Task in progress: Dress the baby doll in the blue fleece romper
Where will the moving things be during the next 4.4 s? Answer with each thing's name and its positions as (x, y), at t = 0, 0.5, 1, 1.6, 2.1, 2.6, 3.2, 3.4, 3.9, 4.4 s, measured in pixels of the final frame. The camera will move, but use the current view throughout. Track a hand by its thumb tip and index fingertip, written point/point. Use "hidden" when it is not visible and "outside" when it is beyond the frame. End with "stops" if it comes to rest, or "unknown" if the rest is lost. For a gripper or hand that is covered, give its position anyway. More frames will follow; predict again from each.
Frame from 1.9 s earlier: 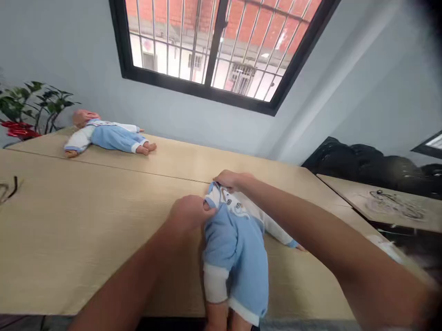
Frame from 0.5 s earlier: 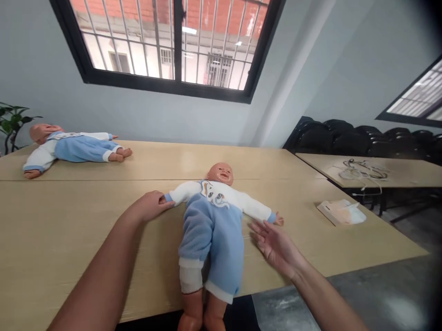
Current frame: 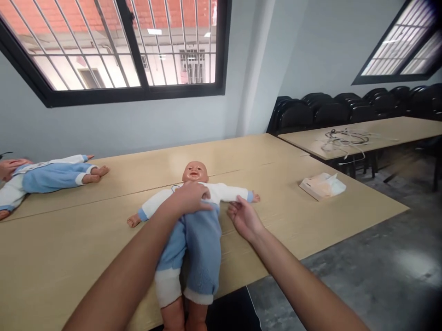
baby doll in blue romper: (194, 225) (191, 222) (189, 219) (188, 218) (189, 219) (193, 220) (191, 222) (192, 221) (193, 224) (193, 225)
left hand: (211, 207)/(207, 200) (199, 193)/(194, 203) (196, 189)/(204, 184) (197, 194)/(199, 187) (193, 185)/(197, 185) (200, 182)/(198, 186) (198, 184)/(200, 187) (199, 184)/(201, 188) (199, 200)/(208, 195) (207, 203)/(208, 206)
right hand: (235, 196)/(235, 197) (229, 175)/(240, 167) (227, 175)/(240, 164) (224, 176)/(228, 168) (222, 178)/(227, 168) (205, 193)/(207, 192) (205, 201)/(203, 194) (206, 206)/(200, 195) (211, 193)/(209, 198) (216, 193)/(212, 198)

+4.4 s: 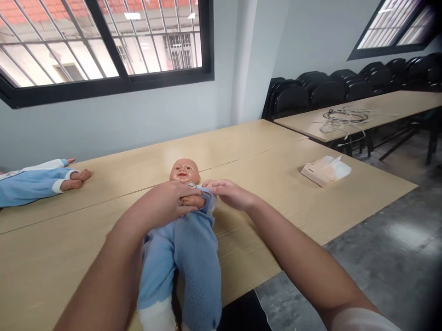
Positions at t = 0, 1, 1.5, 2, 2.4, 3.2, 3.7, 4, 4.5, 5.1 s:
baby doll in blue romper: (184, 230) (184, 233) (185, 234) (185, 242) (185, 229) (184, 220) (187, 220) (185, 220) (186, 215) (186, 218)
left hand: (198, 203)/(200, 205) (209, 224)/(217, 221) (213, 230)/(218, 229) (198, 241)/(223, 231) (178, 188)/(183, 175) (182, 186)/(187, 173) (183, 184)/(186, 173) (180, 178)/(182, 171) (187, 185)/(190, 175) (225, 232)/(236, 208)
right hand: (208, 191)/(205, 195) (213, 192)/(215, 195) (205, 185)/(213, 194) (212, 189)/(215, 195) (208, 181)/(207, 187) (207, 191)/(216, 195) (207, 185)/(213, 186) (208, 200)/(211, 199) (202, 191)/(201, 196) (214, 174)/(208, 195)

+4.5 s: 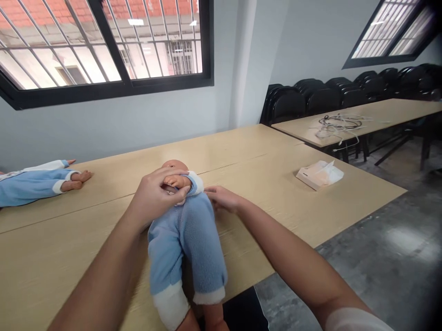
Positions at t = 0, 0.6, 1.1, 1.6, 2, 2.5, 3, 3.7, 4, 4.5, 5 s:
baby doll in blue romper: (184, 216) (184, 219) (184, 225) (183, 223) (179, 228) (176, 229) (177, 228) (179, 226) (176, 226) (177, 213) (178, 206)
left hand: (185, 187)/(188, 177) (221, 232)/(232, 210) (157, 308)/(157, 304) (162, 299)/(167, 294) (153, 309)/(154, 309) (165, 306)/(173, 297) outside/(143, 321) outside/(214, 327) outside/(200, 330) (161, 301)/(175, 286) (158, 284)/(153, 259)
right hand: (200, 194)/(199, 198) (211, 177)/(205, 197) (215, 207)/(211, 196) outside outside outside/(159, 330) outside (216, 308)/(212, 313) (219, 314)/(210, 294) (178, 307)/(167, 299) (172, 294)/(158, 267)

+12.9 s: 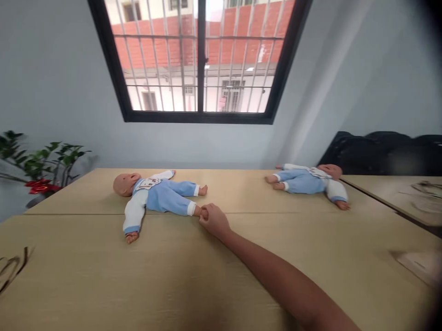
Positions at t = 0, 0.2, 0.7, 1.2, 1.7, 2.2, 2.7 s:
baby doll in blue romper: (159, 195) (177, 205) (191, 228) (190, 236) (215, 265) (216, 265) (226, 246)
left hand: (159, 277)/(158, 255) (166, 299)/(163, 275) (167, 254)/(157, 240) (186, 240)/(177, 218) (212, 223)/(209, 215) (214, 224)/(208, 221) (216, 220)/(205, 224)
right hand: (203, 215)/(202, 211) (225, 240)/(223, 232) outside/(211, 328) outside (237, 221)/(229, 219) (241, 218)/(237, 227) (252, 223)/(253, 227)

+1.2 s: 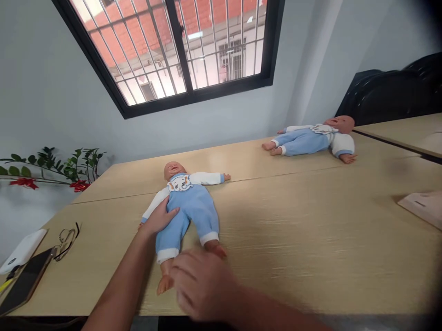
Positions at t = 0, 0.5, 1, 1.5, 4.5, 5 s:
baby doll in blue romper: (186, 202) (207, 221) (208, 221) (214, 206) (226, 190) (224, 196)
left hand: (181, 204)/(175, 190) (199, 189)/(200, 184) (204, 191)/(202, 190) (205, 187)/(199, 193) (211, 204)/(211, 199) (202, 208)/(206, 196)
right hand: (175, 288)/(171, 281) (226, 187)/(220, 186) (228, 183)/(228, 192) (232, 183)/(237, 188) (222, 191)/(215, 193) (223, 173)/(222, 176)

